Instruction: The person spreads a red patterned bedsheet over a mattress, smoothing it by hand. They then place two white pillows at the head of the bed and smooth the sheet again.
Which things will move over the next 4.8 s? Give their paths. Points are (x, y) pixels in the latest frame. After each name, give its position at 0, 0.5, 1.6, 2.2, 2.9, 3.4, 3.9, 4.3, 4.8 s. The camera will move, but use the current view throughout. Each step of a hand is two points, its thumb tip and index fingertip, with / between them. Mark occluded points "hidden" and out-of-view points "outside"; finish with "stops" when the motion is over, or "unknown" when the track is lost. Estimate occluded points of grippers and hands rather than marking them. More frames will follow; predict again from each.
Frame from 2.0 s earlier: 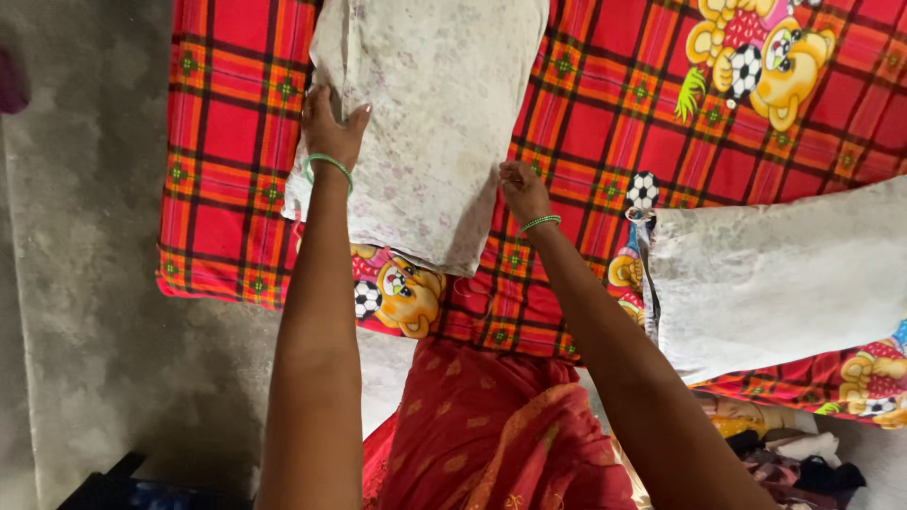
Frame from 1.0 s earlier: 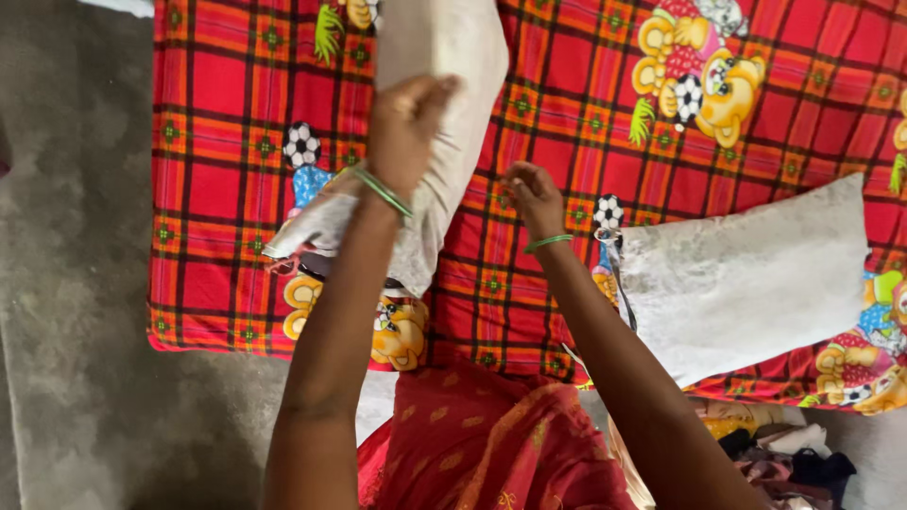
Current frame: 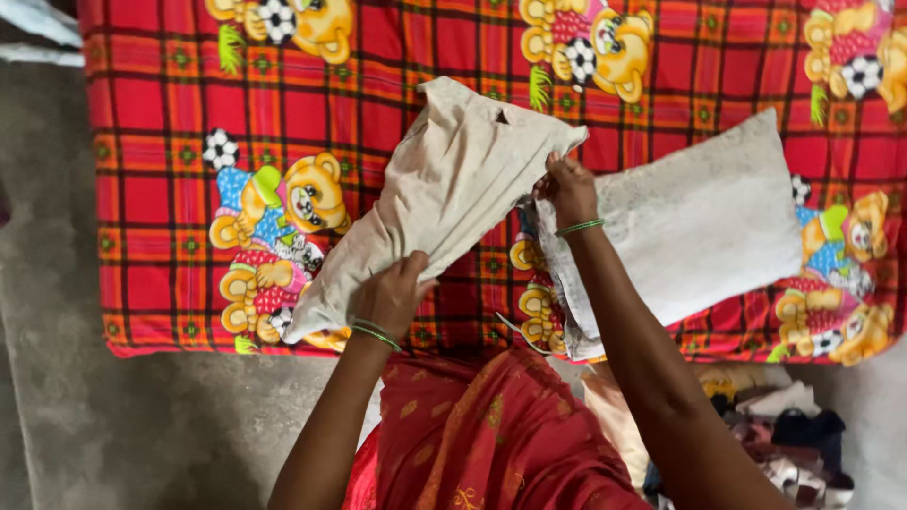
white floral pillow: (432, 198) (417, 189) (443, 235) (445, 277) (448, 285) (454, 290) (453, 281) (454, 229) (417, 232)
left hand: (433, 283)/(418, 268) (296, 247)/(291, 230) (283, 291)/(293, 281) (326, 367)/(331, 356) (313, 284)/(313, 296) (333, 269)/(328, 272) (307, 239)/(309, 241) (198, 286)/(197, 285) (310, 337)/(311, 334)
right hand: (552, 153)/(549, 171) (584, 127)/(573, 141) (617, 264)/(613, 281) (576, 300)/(583, 295) (549, 198)/(556, 185) (526, 184)/(528, 176) (571, 163)/(570, 166) (726, 186)/(707, 198) (542, 317)/(534, 316)

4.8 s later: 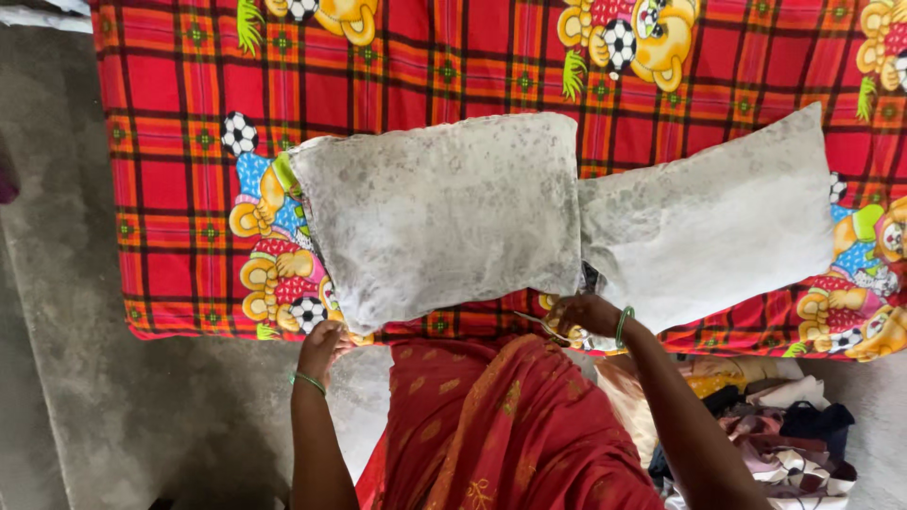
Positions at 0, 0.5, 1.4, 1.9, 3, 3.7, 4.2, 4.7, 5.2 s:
white floral pillow: (442, 220) (449, 211) (438, 219) (445, 242) stops
white floral pillow: (706, 229) (706, 229) (706, 229) (706, 229) (713, 251) (705, 247) (705, 244) (708, 253) (709, 243)
left hand: (335, 323)/(336, 320) (372, 230)/(343, 216) (344, 226)/(338, 209) (365, 269)/(334, 227) (618, 209)/(616, 180) (669, 174)/(668, 154) (761, 186)/(732, 152) (754, 209)/(770, 168) (698, 235)/(708, 199)
right hand: (567, 311)/(559, 309) (552, 208)/(576, 186) (541, 235)/(565, 224) (553, 266)/(562, 254) (651, 327)/(659, 319) (664, 327)/(672, 319) (782, 280)/(766, 283) (789, 326)/(806, 332) (757, 240)/(779, 221)

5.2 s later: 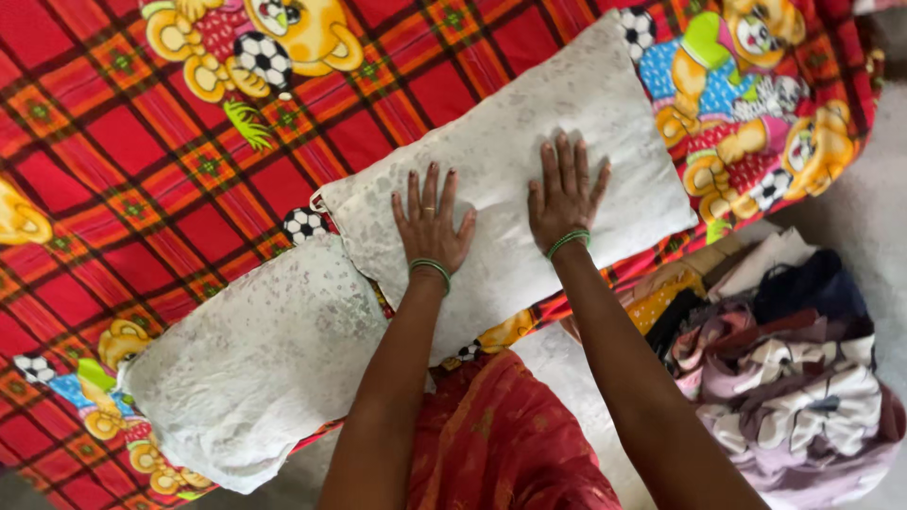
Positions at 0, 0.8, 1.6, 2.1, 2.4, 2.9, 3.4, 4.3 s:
white floral pillow: (262, 361) (262, 361) (282, 344) (281, 334) (281, 326) (263, 336) (288, 335) (309, 328)
left hand: (471, 213)/(451, 171) (308, 315)/(289, 295) (174, 400)/(140, 401) (237, 422)/(228, 438) (219, 422)/(215, 418) (154, 413)/(101, 423) (153, 386)/(117, 380) (133, 392)/(114, 377)
right hand: (534, 181)/(549, 142) (417, 276)/(408, 247) (374, 300)/(383, 294) (299, 330)/(281, 311) (271, 326)/(262, 303) (264, 329)/(254, 302) (264, 328)/(252, 301) (383, 298)/(401, 286)

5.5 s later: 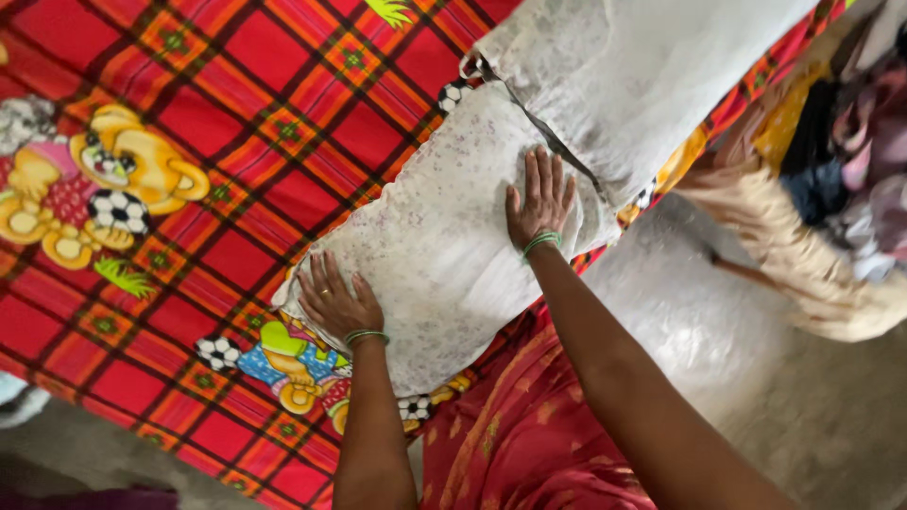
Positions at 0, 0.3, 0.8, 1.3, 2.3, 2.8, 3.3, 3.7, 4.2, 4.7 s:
white floral pillow: (446, 241) (425, 240) stops
left hand: (355, 273)/(326, 252) (353, 275)/(328, 252) (356, 278)/(333, 255) (394, 342)/(374, 319) (399, 360)/(380, 339) (402, 355)/(385, 335) (389, 374)/(381, 353) (343, 488)/(349, 458) (217, 465)/(194, 457) (191, 436)/(187, 440)
right hand: (511, 191)/(532, 152) (511, 192)/(531, 154) (512, 193)/(532, 158) (452, 303)/(449, 272) (429, 338)/(418, 322) (422, 354)/(432, 332) (427, 342)/(439, 330) (350, 473)/(357, 438) (335, 484)/(336, 454) outside

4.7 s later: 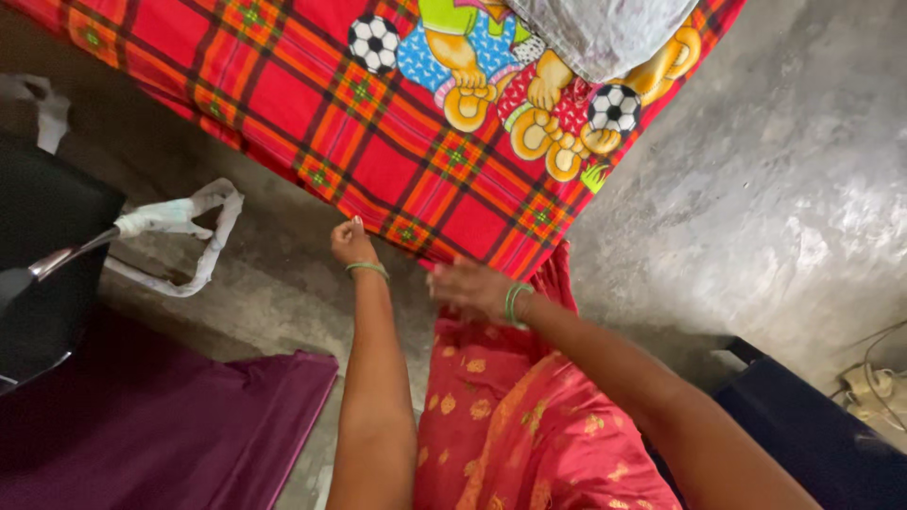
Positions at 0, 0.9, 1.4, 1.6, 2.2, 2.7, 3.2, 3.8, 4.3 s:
red plaid teddy bear bedsheet: (354, 99) (354, 99) (354, 99) (354, 99) (354, 99) outside outside outside outside
left hand: (352, 214)/(349, 221) (386, 123)/(356, 95) (381, 133)/(353, 103) (381, 133)/(356, 104) outside outside outside outside outside
right hand: (461, 302)/(438, 285) (515, 107)/(529, 67) (412, 125)/(406, 88) (394, 30)/outside (231, 24)/outside outside outside outside outside

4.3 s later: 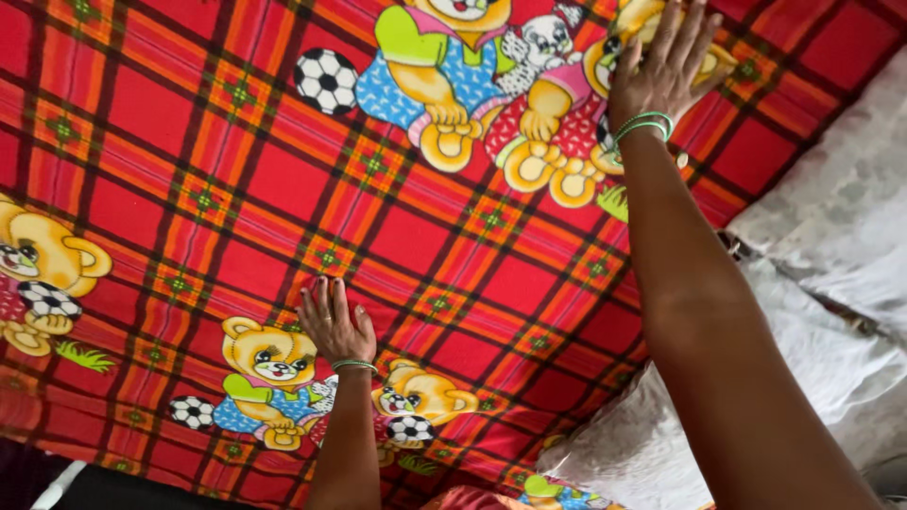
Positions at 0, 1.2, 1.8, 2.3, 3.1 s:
red plaid teddy bear bedsheet: (425, 241) (425, 241) outside outside outside
left hand: (358, 304)/(336, 280) outside outside outside outside
right hand: (635, 39)/outside (637, 48)/(676, 3) outside outside outside

